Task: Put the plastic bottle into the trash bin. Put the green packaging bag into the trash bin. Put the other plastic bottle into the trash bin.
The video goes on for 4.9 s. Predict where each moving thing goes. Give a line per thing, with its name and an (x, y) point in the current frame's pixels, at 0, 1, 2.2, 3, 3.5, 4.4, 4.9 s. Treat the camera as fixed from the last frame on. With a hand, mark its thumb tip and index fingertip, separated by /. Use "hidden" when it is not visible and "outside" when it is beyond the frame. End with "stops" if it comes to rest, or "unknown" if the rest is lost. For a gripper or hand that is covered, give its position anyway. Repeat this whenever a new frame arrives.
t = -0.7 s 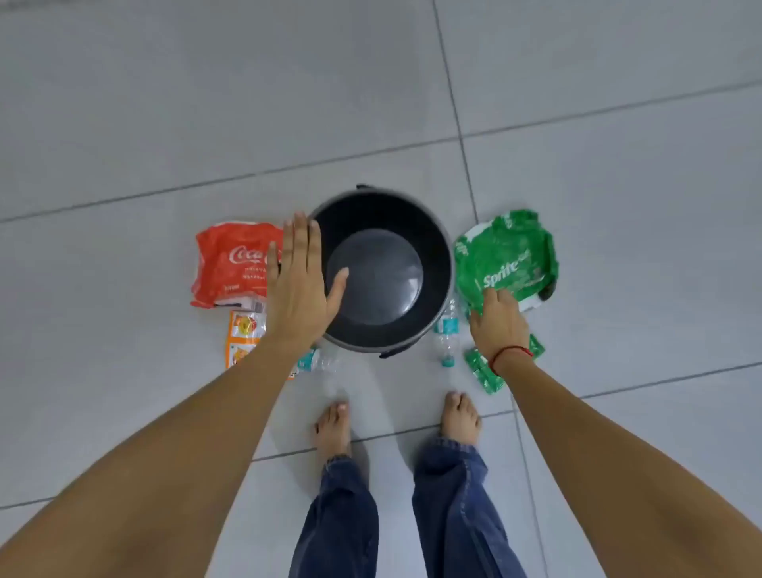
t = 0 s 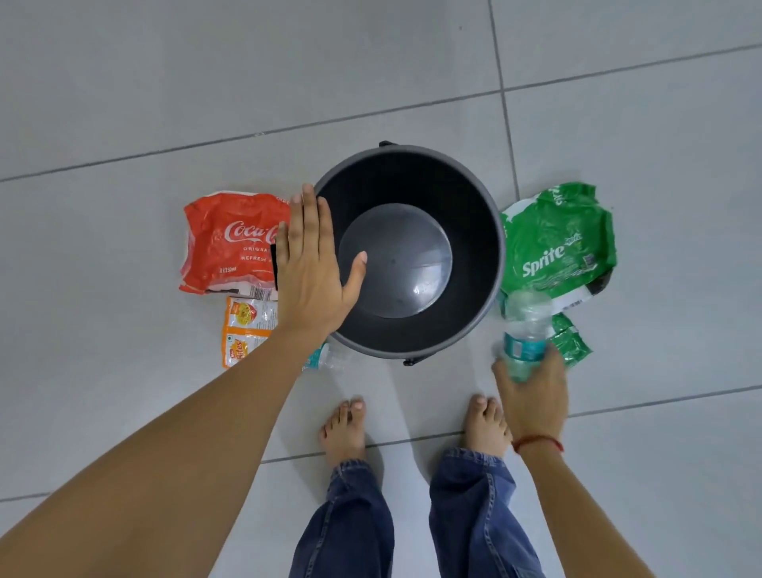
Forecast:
clear plastic bottle with teal label: (525, 342) (364, 264) stops
large green Sprite bag: (557, 245) (559, 254) (417, 266) (436, 265) stops
small green packet: (564, 343) (564, 343) (564, 343) (532, 319) (428, 232) (376, 262) (376, 262)
clear plastic bottle with teal label: (318, 355) (318, 355) (318, 355) (318, 355) (318, 355) (318, 355) (282, 359)
left hand: (360, 250)/(316, 199) (348, 247)/(320, 199) (340, 249)/(328, 198) (347, 244)/(331, 198) (346, 243)/(328, 196) unknown
right hand: (498, 355)/(531, 348) (495, 275)/(515, 243) (445, 224)/(448, 199) (526, 330)/(524, 323) (408, 258)/(405, 246) (430, 222)/(467, 164) (428, 221)/(469, 165)

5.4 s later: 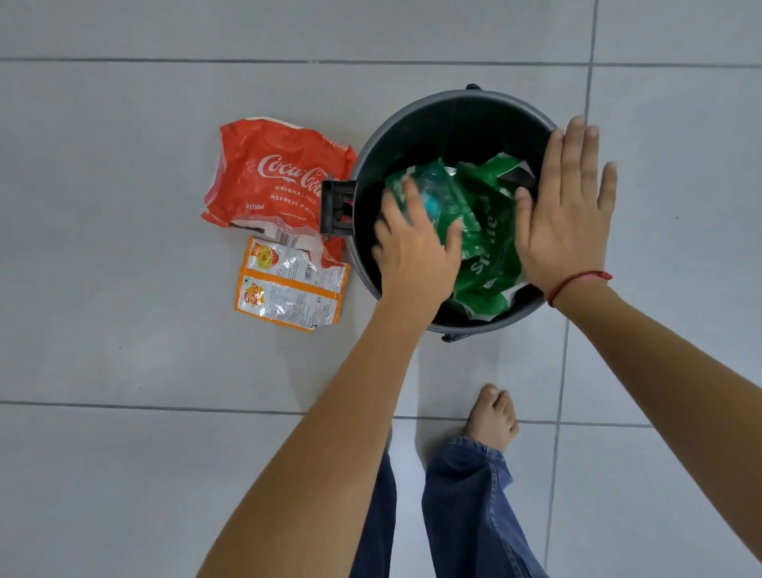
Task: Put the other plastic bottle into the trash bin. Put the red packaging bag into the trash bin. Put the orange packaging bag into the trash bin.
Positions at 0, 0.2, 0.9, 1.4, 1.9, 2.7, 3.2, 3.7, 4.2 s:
red Coca-Cola bag: (280, 185) (280, 185) (284, 185) (350, 155) (436, 213) (449, 209) stops
orange and silver packet: (292, 285) (292, 285) (292, 285) (292, 285) (292, 285) (272, 306) (286, 196) (412, 220) (417, 208)
left hand: (453, 215)/(405, 170) (338, 216)/(319, 192) (384, 362)/(352, 303) (392, 278)/(385, 284) (497, 275)/(492, 241) (344, 321)/(288, 281) (340, 284)/(307, 254) (492, 234)/(450, 193) (478, 226)/(454, 208)

